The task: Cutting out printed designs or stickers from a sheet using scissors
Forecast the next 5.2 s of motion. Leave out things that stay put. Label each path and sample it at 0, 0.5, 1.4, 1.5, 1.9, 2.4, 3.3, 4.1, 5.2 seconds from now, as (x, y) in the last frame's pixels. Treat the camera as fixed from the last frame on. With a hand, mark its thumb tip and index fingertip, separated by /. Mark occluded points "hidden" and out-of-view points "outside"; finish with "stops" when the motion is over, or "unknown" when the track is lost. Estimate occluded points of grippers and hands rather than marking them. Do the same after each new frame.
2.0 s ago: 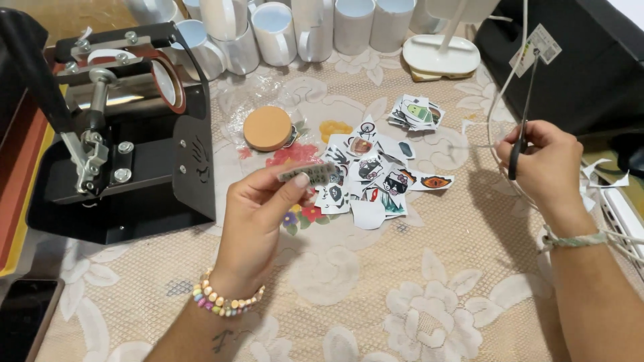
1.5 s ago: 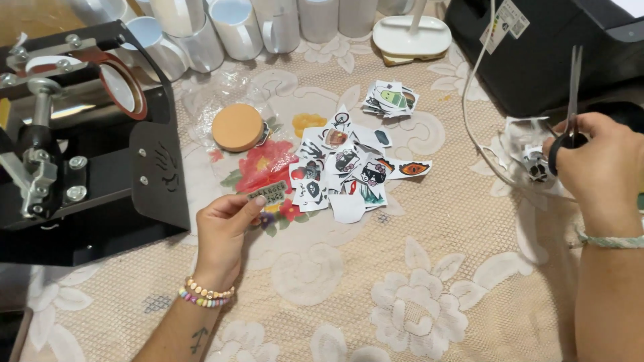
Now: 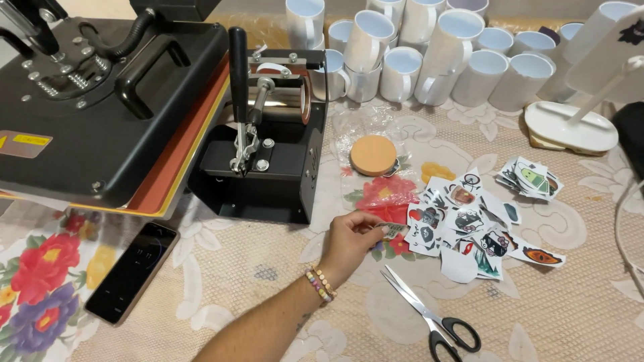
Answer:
pale green lettered sticker: (390, 228) (393, 232) (409, 208) (407, 210) (407, 214) (389, 204) hidden hidden hidden
left hand: (385, 230)/(384, 221) (387, 231)/(385, 223) (367, 209)/(373, 205) (362, 212)/(369, 208) (361, 208)/(368, 207) (371, 203)/(381, 196) (370, 199)/(382, 186) (367, 197)/(379, 187) (363, 205)/(374, 202)

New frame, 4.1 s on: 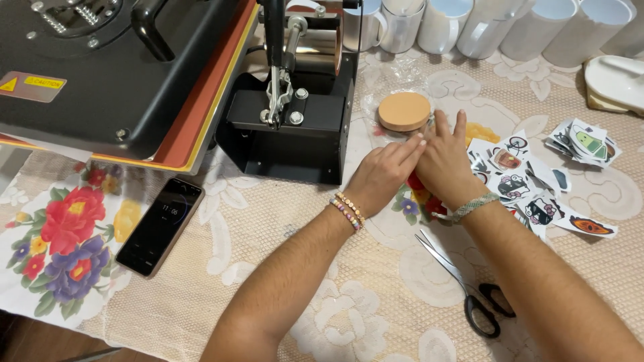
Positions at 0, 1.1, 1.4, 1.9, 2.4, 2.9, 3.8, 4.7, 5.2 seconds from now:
black-handled scissors: (466, 288) (466, 288) (472, 286) (500, 300) (516, 298) (561, 271) (536, 233) (534, 276) (534, 270)
green pine forest sticker: (503, 232) (503, 232) (503, 232) (503, 232) (503, 225) (507, 230) (522, 225) (546, 221) (548, 225)
left hand: (408, 157)/(422, 145) (403, 165)/(415, 161) (399, 158)/(409, 157) (505, 231)/(494, 232) (500, 238)/(500, 238) (493, 225)/(496, 204) (529, 246)/(518, 220) (562, 232)/(541, 250) (563, 235)/(541, 263)
right hand: (417, 147)/(414, 130) (496, 315)/(479, 289) (496, 316)/(480, 285) (518, 329)/(520, 296) (525, 322)/(541, 293) (524, 293)/(534, 270) (501, 242)/(517, 243) (505, 297)/(516, 291) (505, 287)/(516, 285)

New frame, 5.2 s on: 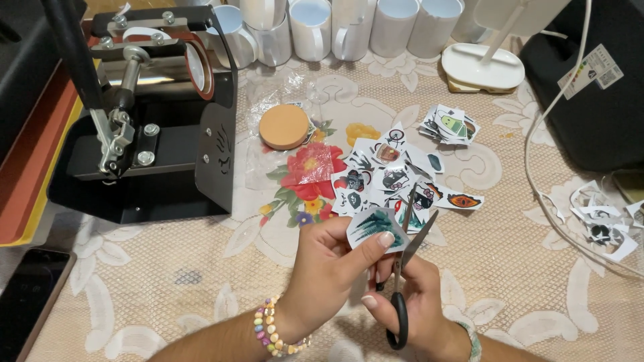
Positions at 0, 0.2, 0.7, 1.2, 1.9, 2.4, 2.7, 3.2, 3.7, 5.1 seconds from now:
black-handled scissors: (399, 267) (398, 265) (397, 263) (398, 264) (396, 266) (388, 275) (387, 275) (388, 276) (388, 275) (396, 276)
green pine forest sticker: (376, 230) (376, 229) (373, 228) (373, 228) (370, 230) (360, 235) (360, 236) (361, 240) (361, 241) (369, 248)
left hand: (392, 237)/(378, 269) (392, 234)/(378, 266) (391, 234)/(376, 264) (392, 237)/(379, 263) (390, 240)/(376, 263) (377, 248)/(362, 256) (375, 249)/(361, 257) (381, 255)/(369, 269) (379, 254)/(369, 266) (389, 261)/(376, 275)
right hand: (366, 295)/(385, 287) (366, 292)/(386, 287) (367, 287)/(384, 284) (369, 287)/(385, 285) (369, 291)/(384, 286) (362, 303)/(378, 296) (359, 303)/(377, 298) (362, 304)/(379, 298) stops

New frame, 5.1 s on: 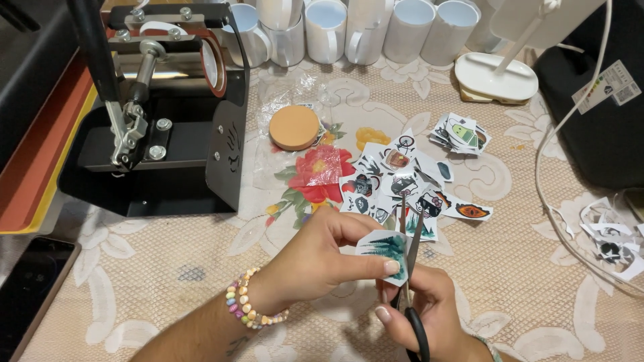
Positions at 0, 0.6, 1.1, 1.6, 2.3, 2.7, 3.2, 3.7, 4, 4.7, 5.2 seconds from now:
black-handled scissors: (406, 285) (407, 276) (405, 276) (405, 274) (402, 276) (404, 276) (410, 272) (411, 272) stops
left hand: (402, 270)/(389, 283) (404, 266)/(392, 268) (393, 241)/(395, 246) (391, 240)/(395, 238) (390, 246)/(393, 245) (392, 246)/(394, 246) (395, 249)/(398, 245) (397, 252)/(401, 250) (396, 251)/(400, 249) (401, 252)/(402, 252) (400, 257)/(397, 259)
right hand: (377, 307)/(392, 308) (379, 297)/(392, 299) (378, 296)/(385, 294) (376, 295)/(389, 295) (378, 296)/(387, 296) (376, 297)/(383, 294) (382, 292)/(375, 273) (382, 292)/(386, 290) (382, 291)/(383, 282) (386, 283)/(385, 274) (385, 288)/(391, 284)

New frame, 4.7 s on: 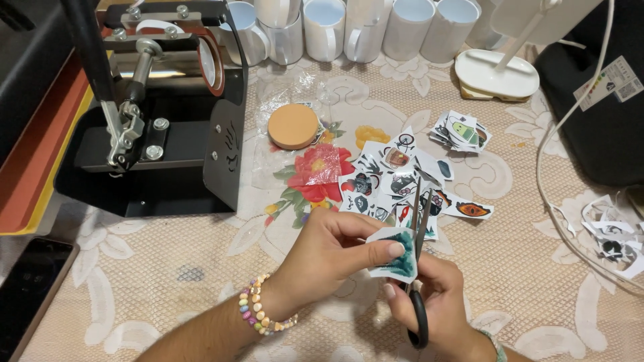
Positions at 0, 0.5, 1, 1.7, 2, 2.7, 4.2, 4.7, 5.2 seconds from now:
black-handled scissors: (416, 263) (414, 268) (411, 268) (403, 272) (398, 276) (404, 271) stops
green pine forest sticker: (392, 253) (390, 262) (386, 255) (370, 237) (367, 233) (376, 234) (374, 227) (369, 224) (380, 232)
left hand: (400, 252)/(402, 252) (400, 256)/(397, 258) (396, 250)/(394, 250) (388, 234)/(378, 241) (387, 232)/(383, 228) (391, 242)/(389, 241) (386, 231)/(386, 229) (385, 227)/(385, 222) (394, 238)/(392, 240)
right hand: (386, 283)/(385, 273) (385, 287)/(391, 284) (385, 284)/(386, 277) (378, 292)/(394, 295) (373, 297)/(390, 300) (379, 293)/(394, 294) (379, 288)/(395, 294) (375, 293)/(391, 299) (378, 295)/(393, 297)

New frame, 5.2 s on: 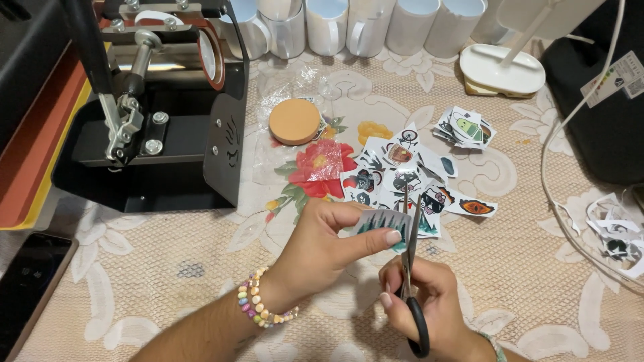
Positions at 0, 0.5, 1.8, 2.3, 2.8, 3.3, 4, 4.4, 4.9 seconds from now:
green pine forest sticker: (384, 229) (384, 233) (382, 239) (384, 243) (389, 245) (388, 247) (388, 248) (383, 244) (385, 237)
left hand: (399, 235)/(396, 238) (398, 238)/(381, 254) (398, 249)/(388, 255) (399, 251)/(390, 257) (405, 253)/(397, 264) (403, 254)/(396, 260) (402, 259)/(396, 262) (397, 257)/(393, 254) (396, 245)/(393, 245)

